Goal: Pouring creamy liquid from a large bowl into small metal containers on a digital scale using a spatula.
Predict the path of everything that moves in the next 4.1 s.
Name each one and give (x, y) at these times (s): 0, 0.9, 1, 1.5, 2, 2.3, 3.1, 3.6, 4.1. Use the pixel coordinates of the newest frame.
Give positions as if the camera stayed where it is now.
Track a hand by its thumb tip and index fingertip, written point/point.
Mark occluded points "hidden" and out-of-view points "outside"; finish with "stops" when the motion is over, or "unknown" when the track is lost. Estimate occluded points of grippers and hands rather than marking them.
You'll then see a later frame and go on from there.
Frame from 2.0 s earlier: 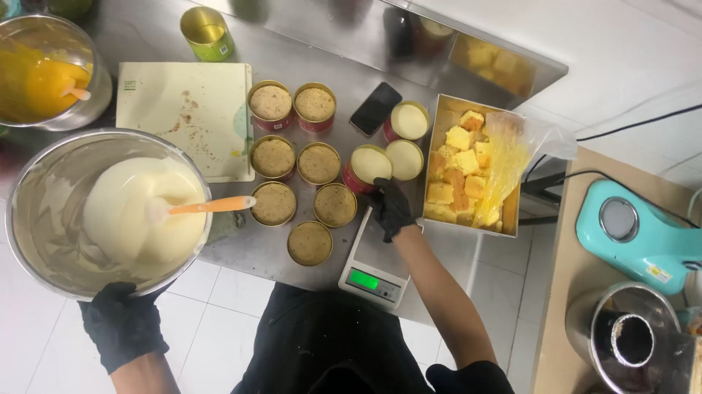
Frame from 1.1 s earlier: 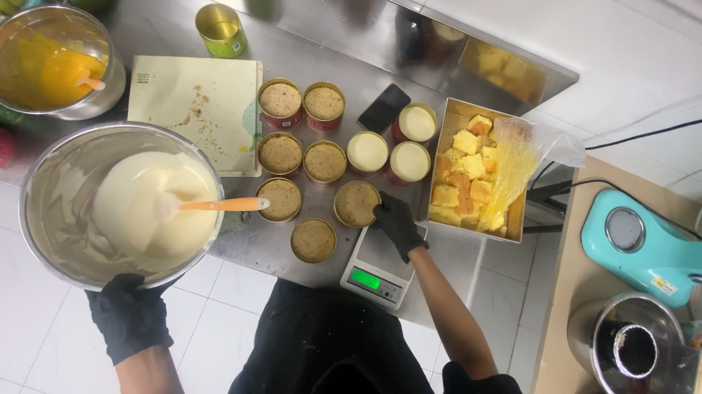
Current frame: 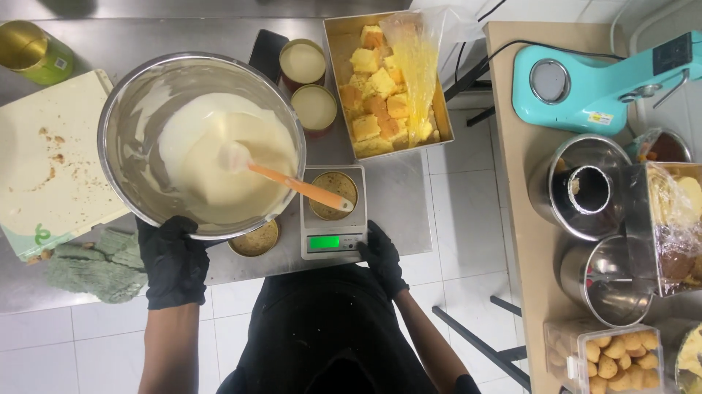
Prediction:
large steel mixing bowl: (202, 146) (262, 145) (276, 145) (309, 142) (315, 139) (312, 136) (310, 133) stops
orange-handled spatula: (285, 181) (322, 193) (324, 193) (358, 164) (377, 187) (382, 210) (381, 202) (391, 190) (383, 217)
left hand: (188, 224)/(157, 189) (231, 214)/(200, 177) (240, 214)/(209, 175) (260, 208)/(224, 147) (257, 210)/(225, 143) (258, 207)/(221, 144) (259, 205)/(223, 145) (268, 193)/(225, 143) (267, 196)/(225, 145)
right hand: (360, 245)/(369, 224) (386, 230)/(380, 214) (385, 227)/(376, 206) (423, 209)/(401, 180) (421, 230)/(411, 207) (426, 251)/(414, 229) (423, 244)/(413, 224) (435, 240)/(426, 222) (438, 262)/(427, 253)

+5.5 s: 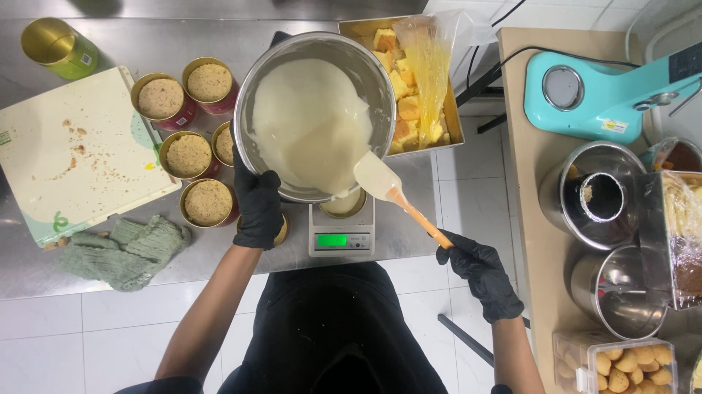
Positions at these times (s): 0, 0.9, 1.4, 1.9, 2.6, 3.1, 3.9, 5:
large steel mixing bowl: (315, 117) (320, 109) (283, 137) (119, 179) (76, 220) (72, 222) (58, 230) (45, 269)
orange-handled spatula: (407, 206) (394, 226) (354, 138) (190, 175) (148, 211) (145, 212) (134, 217) (116, 248)
small red and gold tin: (343, 202) (343, 202) (343, 202) (353, 194) (361, 185) (346, 183) (306, 168) (282, 157)
left hand: (273, 180)/(248, 138) (284, 171)/(251, 122) (249, 200)/(236, 164) (135, 257)/(92, 236) (114, 290)/(71, 275) (107, 293)/(58, 275) (95, 299)/(54, 280) (90, 332)/(44, 326)
right hand: (448, 254)/(441, 237) (447, 253)/(435, 241) (417, 152)/(391, 150) (378, 203)/(378, 183) (384, 195)/(391, 165) (373, 193)/(366, 178) (336, 185)/(334, 146) (300, 170)/(294, 163)

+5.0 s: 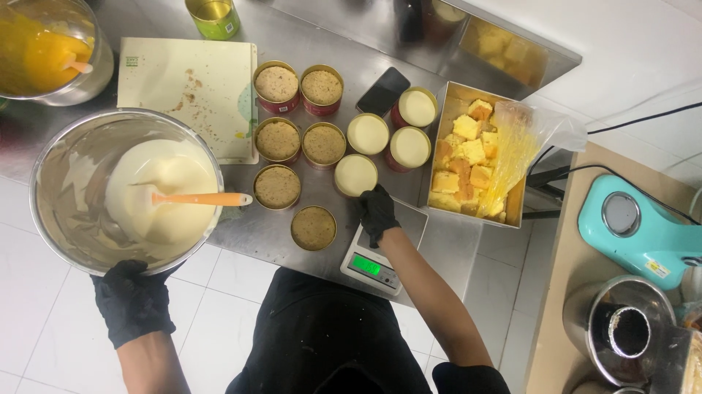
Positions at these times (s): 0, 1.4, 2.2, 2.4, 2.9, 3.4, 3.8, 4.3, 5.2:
large steel mixing bowl: (127, 193) (327, 147) (399, 163) (400, 164) (398, 167) (426, 189) (432, 184) (436, 180) (435, 176)
orange-handled spatula: (189, 198) (356, 189) (408, 215) (408, 216) (407, 218) (434, 211) (482, 230) (443, 262) (446, 267)
small red and gold tin: (314, 228) (414, 231) hidden hidden hidden hidden (418, 252) stops
left hand: (139, 267)/(101, 242) (281, 204)/(266, 166) (340, 210)/(335, 172) (339, 211)/(332, 168) (340, 214)/(336, 173) (358, 230)/(357, 165) (352, 225)/(363, 161) (354, 223)/(363, 158) (365, 211)/(361, 156)
right hand: (363, 193)/(360, 184) (441, 263)/(431, 237) (389, 282)/(406, 270) (387, 281)/(408, 270) (406, 282)/(411, 273) (474, 273)/(474, 235) (522, 297)/(517, 287) (484, 327)/(474, 297) (485, 331)/(481, 303)

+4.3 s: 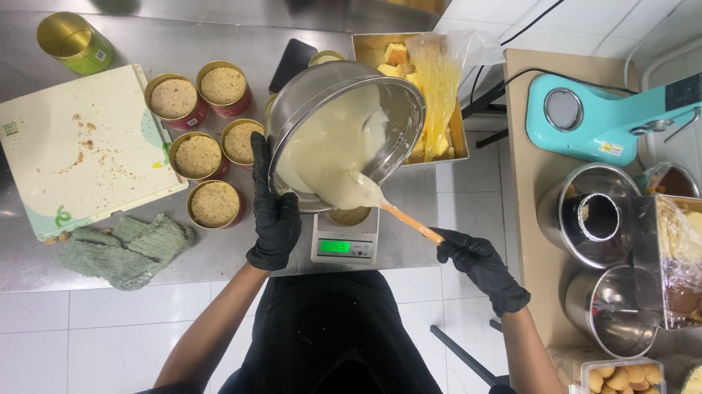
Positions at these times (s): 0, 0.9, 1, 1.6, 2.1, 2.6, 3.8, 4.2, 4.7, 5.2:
large steel mixing bowl: (346, 137) (342, 133) (340, 132) (342, 133) (337, 132) (343, 134) (340, 129) (339, 130) (331, 125) (330, 122)
orange-handled spatula: (398, 212) (403, 216) (406, 218) (402, 203) (409, 216) (394, 209) (403, 185) (400, 203) (413, 214) (415, 210)
left hand: (287, 208)/(261, 142) (293, 193)/(257, 140) (288, 203)/(254, 141) (293, 197)/(258, 141) (292, 199)/(254, 141) (296, 199)/(263, 142) (293, 197)/(257, 140) (291, 203)/(255, 141) (285, 194)/(255, 152) (284, 189)/(253, 150)
right hand: (454, 257)/(436, 232) (457, 260)/(444, 236) (460, 262)/(447, 238) (449, 248)/(439, 233) (465, 265)/(454, 252) (445, 251)/(435, 231) (450, 235)/(442, 221) (447, 247)/(438, 229) (475, 271)/(466, 246) (469, 256)/(463, 241)

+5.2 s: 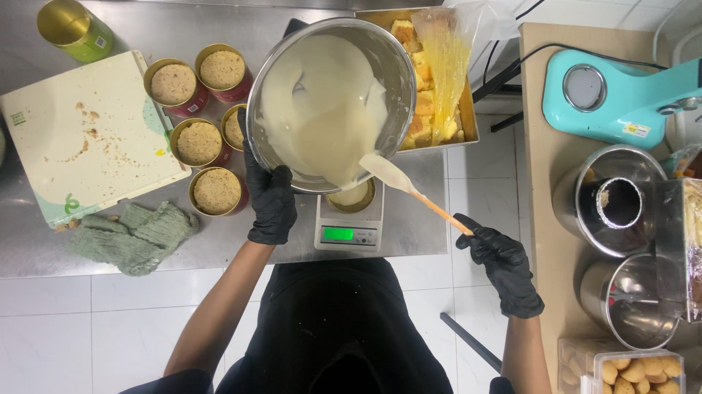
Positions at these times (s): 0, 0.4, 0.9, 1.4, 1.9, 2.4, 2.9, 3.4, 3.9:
large steel mixing bowl: (331, 105) (330, 105) (325, 99) (324, 97) (322, 92) (337, 110) (342, 115) (341, 109) (331, 104)
orange-handled spatula: (420, 197) (424, 195) (419, 191) (387, 206) (384, 207) (406, 182) (399, 198) (408, 213) (405, 215)
left hand: (285, 175)/(252, 135) (286, 174)/(248, 133) (279, 169)/(253, 128) (282, 165)/(256, 128) (281, 160)/(250, 127) (292, 174)/(255, 124) (295, 180)/(259, 125) (296, 165)/(256, 122) (288, 171)/(252, 130)
right hand: (476, 244)/(470, 228) (477, 242)/(474, 233) (459, 235)/(455, 222) (425, 242)/(420, 228) (426, 248)/(421, 247) (450, 237)/(444, 230) (451, 242)/(443, 229) (464, 261)/(454, 237) (456, 262)/(448, 247)

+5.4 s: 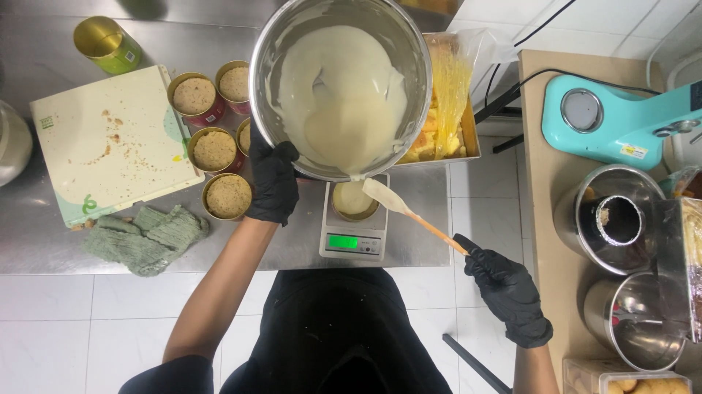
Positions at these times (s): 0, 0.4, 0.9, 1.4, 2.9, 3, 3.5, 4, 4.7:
large steel mixing bowl: (340, 86) (357, 99) (407, 119) (422, 123) (344, 115) (343, 115) (335, 110) (329, 93) (335, 105)
orange-handled spatula: (418, 219) (411, 221) (463, 196) (471, 191) (421, 173) (425, 168) (415, 197) (412, 211) (415, 180)
left hand: (289, 149)/(270, 113) (310, 164)/(283, 127) (357, 171)/(329, 120) (362, 175)/(338, 121) (299, 179)/(275, 135) (299, 173)/(276, 131) (297, 163)/(279, 123) (295, 153)/(268, 114) (302, 163)/(270, 117)
right hand: (470, 268)/(464, 248) (469, 267)/(462, 259) (510, 266)/(505, 237) (515, 259)/(515, 231) (468, 235)/(465, 212) (475, 232)/(473, 211) (453, 244)/(454, 226) (455, 255)/(452, 238) (468, 234)/(465, 225)

